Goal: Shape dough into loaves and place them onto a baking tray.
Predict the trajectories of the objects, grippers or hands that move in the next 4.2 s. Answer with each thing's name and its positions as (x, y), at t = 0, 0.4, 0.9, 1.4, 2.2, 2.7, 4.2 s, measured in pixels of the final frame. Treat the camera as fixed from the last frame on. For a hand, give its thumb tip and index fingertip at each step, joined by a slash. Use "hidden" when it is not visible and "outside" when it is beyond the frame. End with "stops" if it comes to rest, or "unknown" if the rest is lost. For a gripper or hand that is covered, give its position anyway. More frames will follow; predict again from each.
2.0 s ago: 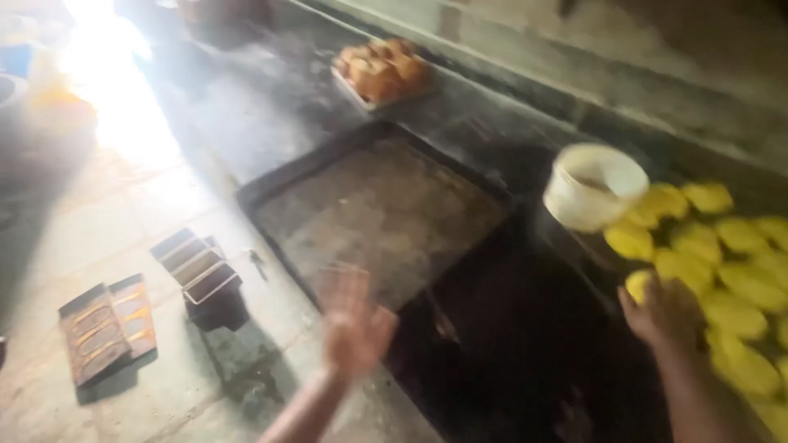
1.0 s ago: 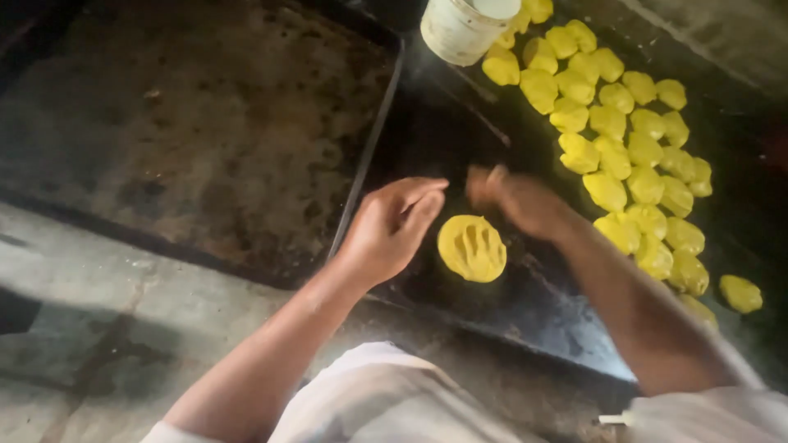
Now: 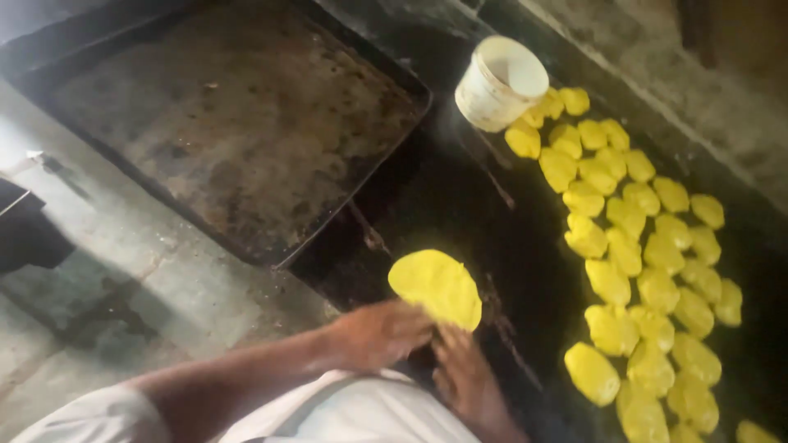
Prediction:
yellow dough piece: (436, 290) (463, 243) (466, 267) (461, 270) (468, 238) (471, 255) (462, 258)
left hand: (418, 337)/(433, 318) (459, 221)/(454, 190) (456, 265)/(458, 255) (486, 243)/(463, 241) (474, 183)/(458, 193) (435, 213)/(429, 206) (461, 297)/(460, 266)
right hand: (443, 358)/(444, 331) (474, 215)/(480, 199) (482, 271)/(474, 253) (474, 266)/(466, 249) (493, 200)/(494, 188) (516, 257)/(525, 251) (456, 304)/(450, 282)

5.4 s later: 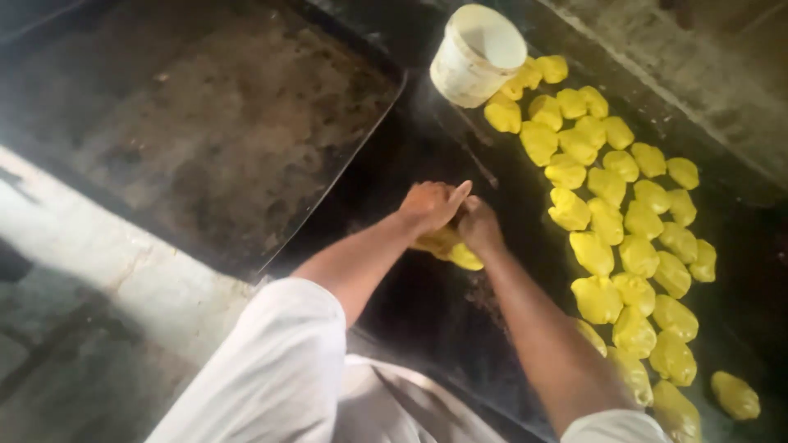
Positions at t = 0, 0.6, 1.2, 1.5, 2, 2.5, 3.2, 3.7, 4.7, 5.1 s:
yellow dough piece: (448, 246) (444, 245) (439, 244) (441, 190) (449, 223) (416, 233) (262, 203) (261, 211) (260, 204) (260, 204)
yellow dough piece: (590, 337) (590, 337) (590, 337) (590, 337) (590, 337) (590, 337) (590, 337) (590, 337) (595, 320) (481, 265)
left hand: (472, 199)/(454, 200) (481, 265)/(468, 236) (469, 271)/(456, 222) (482, 177)/(468, 155) (406, 207)/(425, 189) (365, 264)/(370, 256) (210, 246)/(217, 238) (217, 248)/(220, 253) (397, 271)/(393, 251) (396, 275)/(384, 253)
right hand: (448, 219)/(456, 204) (460, 246)/(467, 222) (457, 264)/(462, 230) (461, 192)/(471, 166) (517, 240)/(521, 229) (451, 212)/(458, 186) (298, 181)/(280, 159) (393, 263)/(383, 252) (574, 328)/(590, 311) (483, 299)/(513, 276)

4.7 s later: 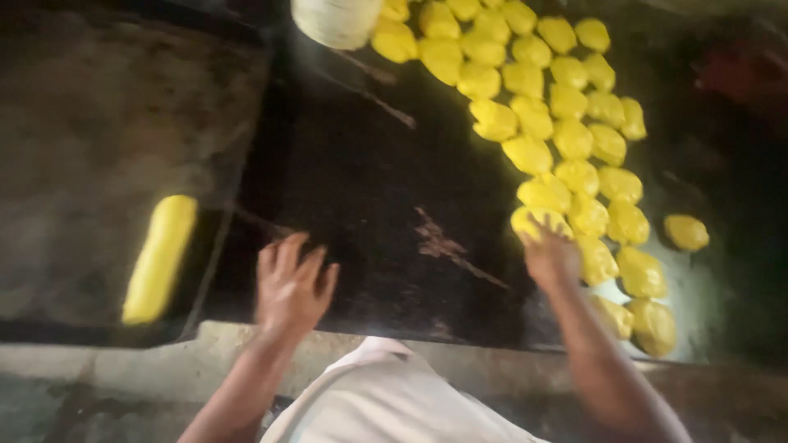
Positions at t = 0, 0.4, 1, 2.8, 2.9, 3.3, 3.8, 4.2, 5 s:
yellow dough piece: (539, 225) (423, 227) (413, 242) (428, 185) (415, 189) (389, 196) (346, 209) (382, 247) (397, 231)
left hand: (332, 264)/(320, 247) (330, 271)/(310, 254) (346, 246)/(334, 224) (432, 183)/(432, 165) unknown
right hand: (529, 234)/(538, 212) (428, 252)/(451, 217) (365, 208)/(369, 164) unknown

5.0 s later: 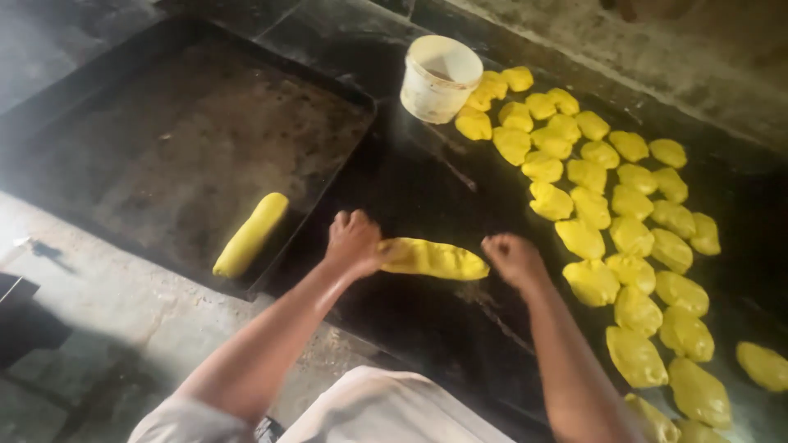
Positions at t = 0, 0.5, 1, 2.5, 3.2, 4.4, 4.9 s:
yellow dough piece: (431, 258) (444, 216) (409, 240) (425, 248) (425, 262) (422, 258) (412, 221)
left hand: (402, 247)/(374, 247) (377, 214)/(373, 212) (414, 262)/(416, 252) (432, 299)/(421, 256) (442, 218)/(426, 214) (447, 273)/(425, 246) (442, 213)/(424, 199)
right hand: (479, 244)/(483, 247) (515, 237)/(519, 227) (425, 253)/(420, 239) (438, 304)/(431, 264) (422, 226)/(423, 221) (442, 277)/(436, 247) (434, 229)/(428, 201)

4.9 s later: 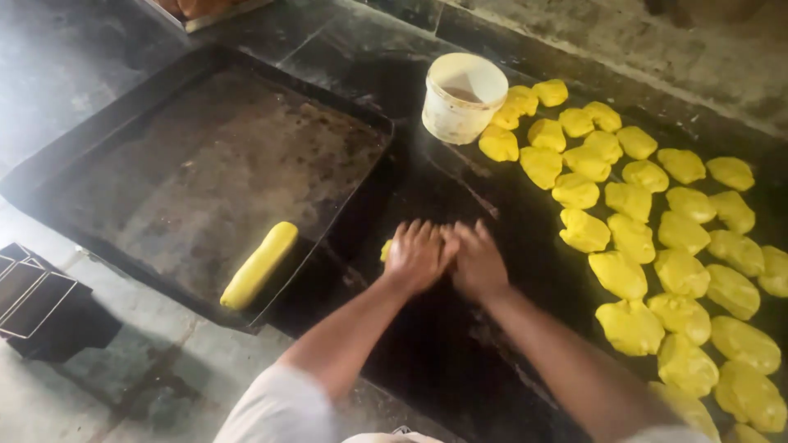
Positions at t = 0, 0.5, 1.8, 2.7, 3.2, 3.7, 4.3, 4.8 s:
yellow dough piece: (425, 253) (450, 270) (331, 152) stops
yellow dough piece: (685, 411) (685, 411) hidden hidden hidden hidden outside hidden
left hand: (457, 247)/(440, 230) (393, 205)/(410, 169) (307, 186)/(312, 179) (329, 225)/(321, 227) (384, 291)/(368, 260) (380, 291)/(369, 267) (395, 287)/(382, 263) (391, 289)/(380, 267)
right hand: (449, 262)/(444, 232) (563, 208)/(523, 186) (350, 125)/(350, 115) (422, 243)/(420, 238) unknown

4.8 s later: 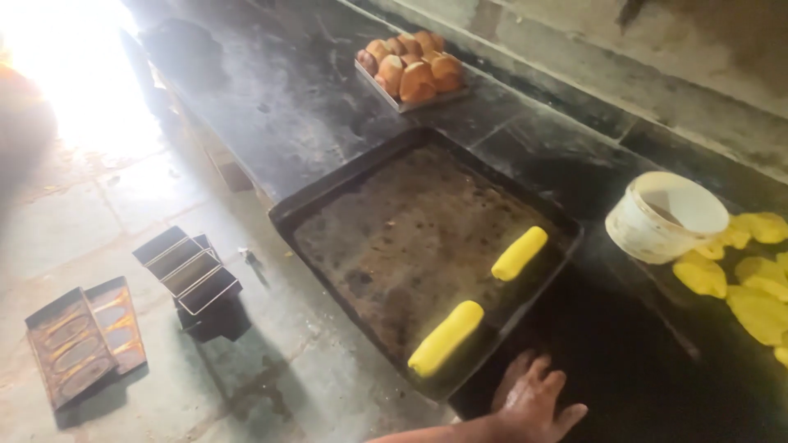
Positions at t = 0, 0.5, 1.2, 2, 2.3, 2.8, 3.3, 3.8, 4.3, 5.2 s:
yellow dough piece: hidden hidden outside outside (652, 398) (652, 416) (640, 400) (625, 387) (633, 418) (629, 391)
left hand: (583, 412)/(561, 377) (581, 397)/(562, 372) (744, 426)/(737, 379) outside (658, 374)/(648, 344) (674, 417)/(682, 390) outside/(638, 438) (653, 355)/(635, 330) (623, 354)/(591, 357) (620, 414)/(625, 397)

